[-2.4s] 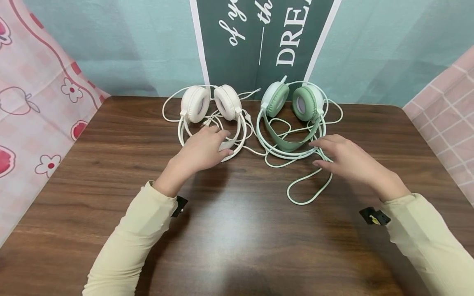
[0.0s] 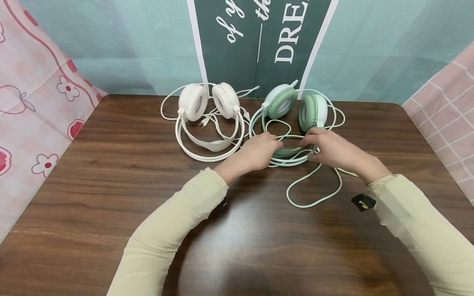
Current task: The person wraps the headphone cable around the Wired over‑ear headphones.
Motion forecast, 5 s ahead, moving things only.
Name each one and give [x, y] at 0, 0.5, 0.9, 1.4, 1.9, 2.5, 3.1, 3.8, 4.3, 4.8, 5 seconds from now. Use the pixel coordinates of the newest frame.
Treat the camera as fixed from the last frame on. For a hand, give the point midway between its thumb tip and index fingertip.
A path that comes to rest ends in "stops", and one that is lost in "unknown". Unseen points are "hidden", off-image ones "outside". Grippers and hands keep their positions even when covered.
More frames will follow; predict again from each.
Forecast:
left hand: [279, 151] [274, 153] [271, 153] [271, 152] [273, 154] [270, 156] [265, 155] [262, 160] [253, 158] [243, 153] [235, 145]
right hand: [311, 152] [307, 160] [305, 162] [307, 159] [308, 159] [308, 158] [307, 155] [306, 157] [321, 149] [350, 144] [358, 145]

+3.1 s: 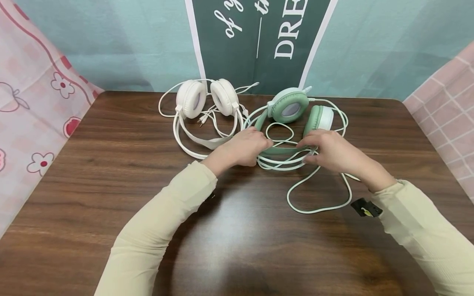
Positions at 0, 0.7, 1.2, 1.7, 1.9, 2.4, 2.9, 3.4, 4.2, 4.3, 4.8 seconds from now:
mint green wired over-ear headphones: [293, 127] [292, 128] [287, 129] [289, 127] [285, 119] [263, 106] [258, 105] [244, 101] [258, 108] [256, 107] [244, 119]
left hand: [264, 154] [262, 158] [252, 157] [242, 151] [234, 144] [207, 130] [198, 126] [188, 124] [197, 134] [195, 134] [183, 139]
right hand: [308, 154] [306, 156] [322, 148] [352, 143] [360, 144] [362, 147] [358, 150] [357, 147] [329, 147] [333, 147] [377, 135]

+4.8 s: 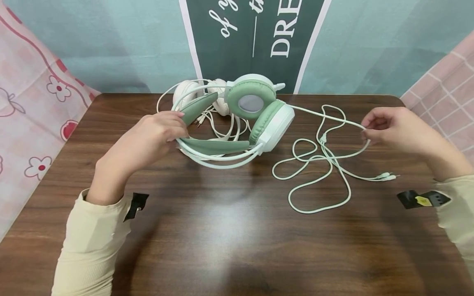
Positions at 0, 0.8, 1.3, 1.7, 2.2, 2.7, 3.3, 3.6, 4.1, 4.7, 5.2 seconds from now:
mint green wired over-ear headphones: [240, 119] [232, 118] [232, 119] [230, 122] [241, 131] [265, 152] [284, 161] [289, 165] [293, 167] [299, 168] [298, 164]
left hand: [179, 140] [174, 142] [173, 144] [175, 147] [182, 150] [203, 164] [218, 168] [223, 172] [226, 172] [233, 173] [230, 170]
right hand: [373, 132] [382, 137] [393, 134] [392, 125] [383, 117] [371, 100] [344, 99] [336, 100] [329, 95] [312, 101] [320, 109]

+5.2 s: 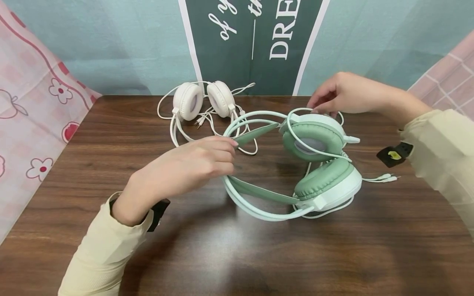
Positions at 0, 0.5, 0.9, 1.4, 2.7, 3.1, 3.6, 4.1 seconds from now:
mint green wired over-ear headphones: [296, 164] [280, 148] [259, 139] [278, 157] [305, 169] [305, 166] [281, 138] [245, 110]
left hand: [228, 170] [206, 162] [198, 158] [211, 169] [229, 186] [226, 182] [206, 158] [187, 141]
right hand: [318, 110] [352, 113] [356, 112] [342, 103] [336, 116] [346, 124] [345, 129] [351, 127]

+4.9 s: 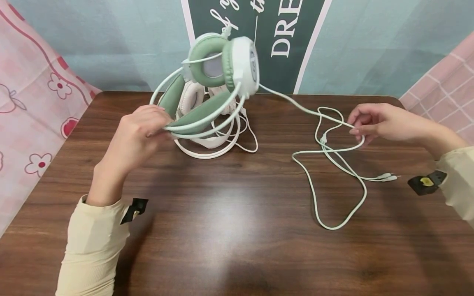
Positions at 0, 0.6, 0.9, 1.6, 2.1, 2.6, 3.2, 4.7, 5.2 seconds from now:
mint green wired over-ear headphones: [211, 87] [214, 88] [213, 85] [219, 86] [212, 90] [207, 94] [215, 108] [251, 139] [256, 143]
left hand: [175, 131] [176, 129] [180, 125] [190, 123] [186, 126] [175, 129] [180, 144] [211, 159] [216, 161]
right hand: [359, 129] [361, 134] [350, 138] [325, 170] [333, 173] [362, 134] [376, 99] unknown

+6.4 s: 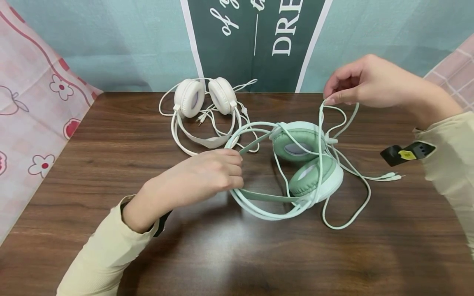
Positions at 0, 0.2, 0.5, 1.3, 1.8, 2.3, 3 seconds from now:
mint green wired over-ear headphones: [287, 168] [291, 173] [293, 175] [304, 184] [309, 188] stops
left hand: [235, 182] [237, 186] [238, 187] [244, 196] [246, 199] [244, 200] [239, 200]
right hand: [336, 99] [337, 101] [341, 101] [333, 105] [321, 115] [313, 126] [325, 133]

